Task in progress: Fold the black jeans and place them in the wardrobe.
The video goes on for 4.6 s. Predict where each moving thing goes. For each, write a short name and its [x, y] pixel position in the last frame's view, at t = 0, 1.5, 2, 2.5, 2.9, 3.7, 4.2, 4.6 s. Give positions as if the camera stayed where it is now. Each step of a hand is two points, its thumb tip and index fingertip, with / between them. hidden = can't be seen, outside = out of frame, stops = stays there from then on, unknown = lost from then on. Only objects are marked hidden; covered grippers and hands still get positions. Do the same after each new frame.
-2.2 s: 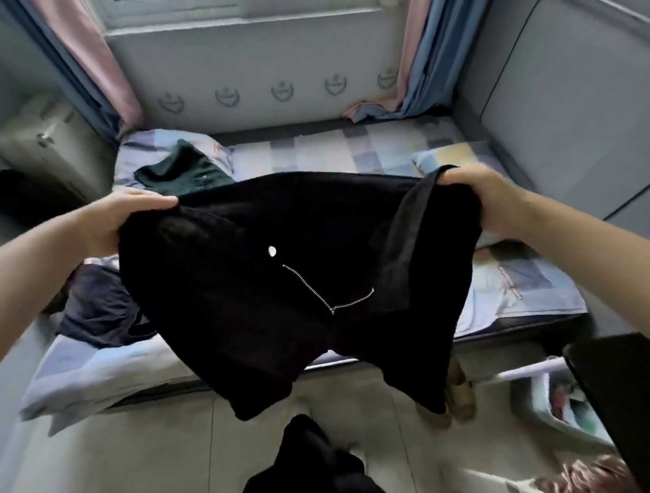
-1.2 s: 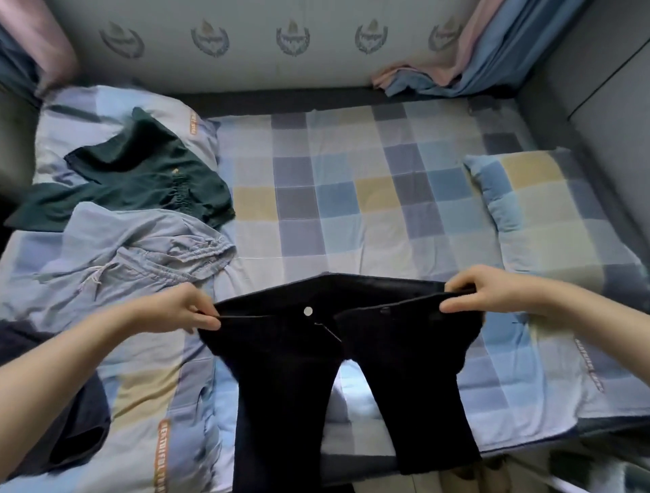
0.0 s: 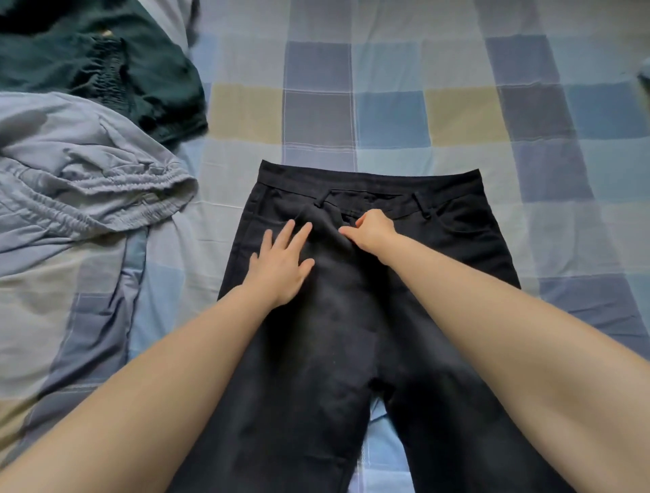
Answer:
black jeans: [366, 346] [359, 284] [363, 288] [368, 300] [344, 365] [275, 371] [244, 335] [246, 336]
left hand: [311, 258]/[307, 222] [266, 155]/[241, 132] [356, 290]/[358, 251] [476, 392]/[452, 363] [451, 414]/[465, 404] [208, 360]/[232, 354] [174, 404]/[157, 402] [169, 412]/[176, 405]
right hand: [337, 226]/[354, 232] [449, 152]/[465, 129] [480, 278]/[507, 243] [537, 432]/[528, 374] [537, 360]/[520, 368] [272, 176]/[284, 168] [248, 196]/[217, 186] [227, 228]/[214, 189]

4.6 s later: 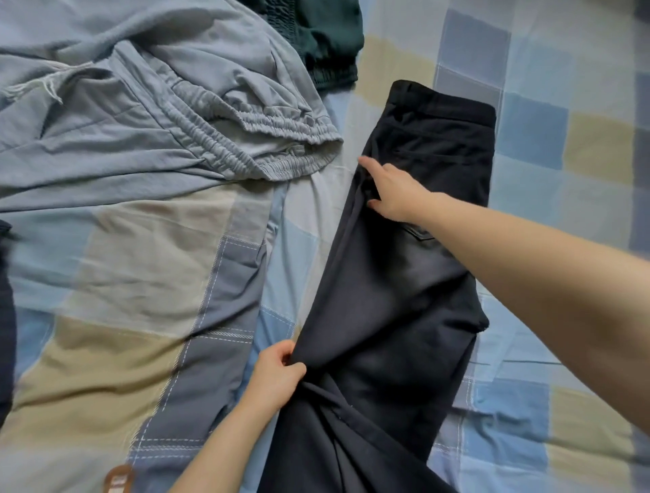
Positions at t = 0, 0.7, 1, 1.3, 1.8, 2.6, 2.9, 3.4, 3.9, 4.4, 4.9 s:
black jeans: [386, 320] [386, 340] [391, 354] [388, 379] [391, 425] [376, 420] [374, 413] [384, 466] [387, 481] outside [454, 463]
left hand: [298, 375]/[301, 370] [308, 336]/[299, 353] [316, 337]/[311, 348] [315, 388]/[297, 396] outside outside outside outside outside outside outside
right hand: [370, 204]/[364, 159] [459, 325]/[459, 325] [484, 346]/[471, 362] outside outside outside outside outside outside outside outside

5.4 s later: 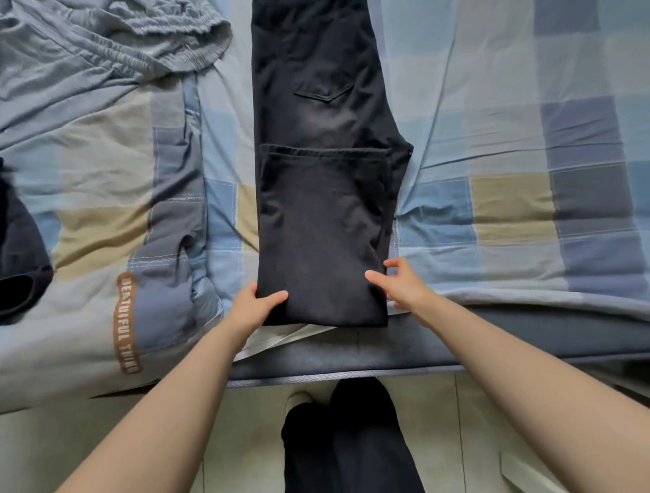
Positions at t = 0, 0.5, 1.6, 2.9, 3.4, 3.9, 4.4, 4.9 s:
black jeans: [325, 163] [330, 197] [327, 195] [323, 187] [321, 194] [322, 192] [315, 94] [318, 102]
left hand: [285, 293]/[280, 284] [291, 368]/[288, 357] [280, 237]/[258, 225] [256, 242]/[284, 245] [270, 251]/[291, 249] [280, 241]/[297, 238] [272, 128]/[284, 163] [276, 186]/[267, 194]
right hand: [366, 273]/[383, 265] [384, 360]/[376, 354] [384, 223]/[389, 227] [383, 186]/[350, 183] [393, 192]/[353, 225] [394, 222]/[362, 214] [373, 145]/[372, 161] [387, 179]/[376, 180]

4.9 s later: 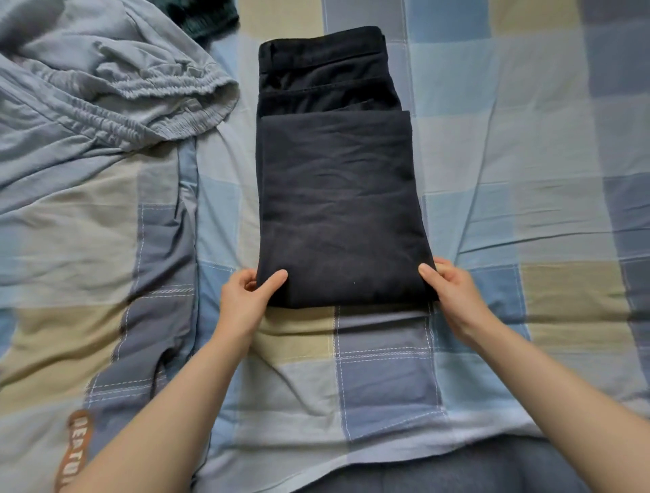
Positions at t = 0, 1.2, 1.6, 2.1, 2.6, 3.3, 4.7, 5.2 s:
black jeans: [337, 178] outside [337, 280] [336, 279] [347, 322] outside hidden hidden
left hand: [283, 275]/[272, 284] [179, 470]/outside [262, 310]/[258, 315] [279, 333]/[270, 324] [298, 348]/[290, 352] outside/[322, 484] unknown
right hand: [419, 269]/[405, 270] [538, 472]/outside [439, 277]/[434, 302] [403, 309]/[398, 298] [403, 321]/[390, 335] outside unknown

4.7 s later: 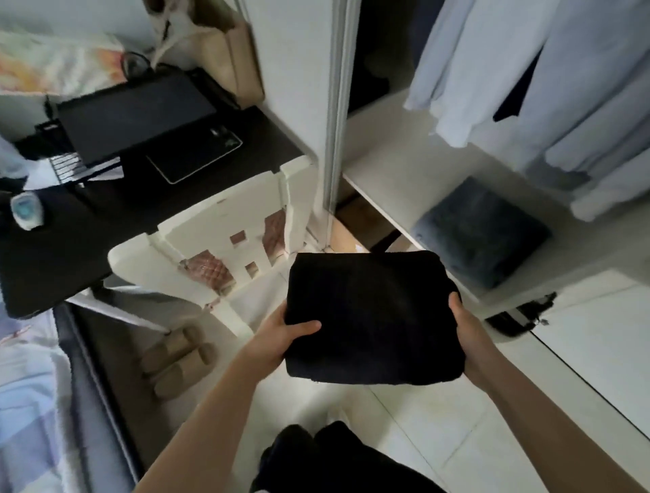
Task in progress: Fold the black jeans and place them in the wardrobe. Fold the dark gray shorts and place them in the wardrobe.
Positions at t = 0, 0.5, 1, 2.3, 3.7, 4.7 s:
black jeans: [373, 318] [440, 231] [490, 197] [485, 209] hidden hidden
left hand: [324, 327]/[315, 296] [406, 219]/[399, 212] [458, 189]/[458, 185] [392, 214]/[396, 210] outside outside
right hand: [447, 291]/[425, 302] [487, 241]/[483, 258] [540, 226]/[546, 239] [465, 257]/[489, 258] outside outside

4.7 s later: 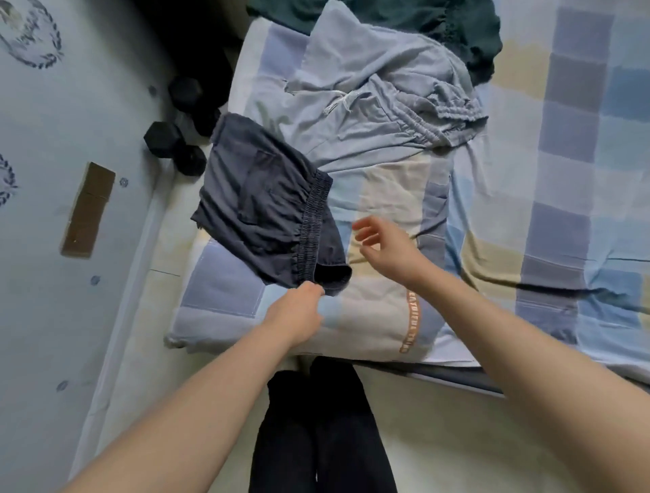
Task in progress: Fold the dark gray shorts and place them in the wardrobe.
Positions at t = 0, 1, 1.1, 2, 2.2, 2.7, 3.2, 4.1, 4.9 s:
dark gray shorts: [269, 203] [253, 204] [242, 204] outside hidden outside outside outside outside
left hand: [311, 309]/[320, 290] [239, 269]/[226, 273] [206, 278]/[211, 278] unknown
right hand: [365, 248]/[354, 231] [269, 224]/[284, 226] [241, 235]/[266, 224] unknown

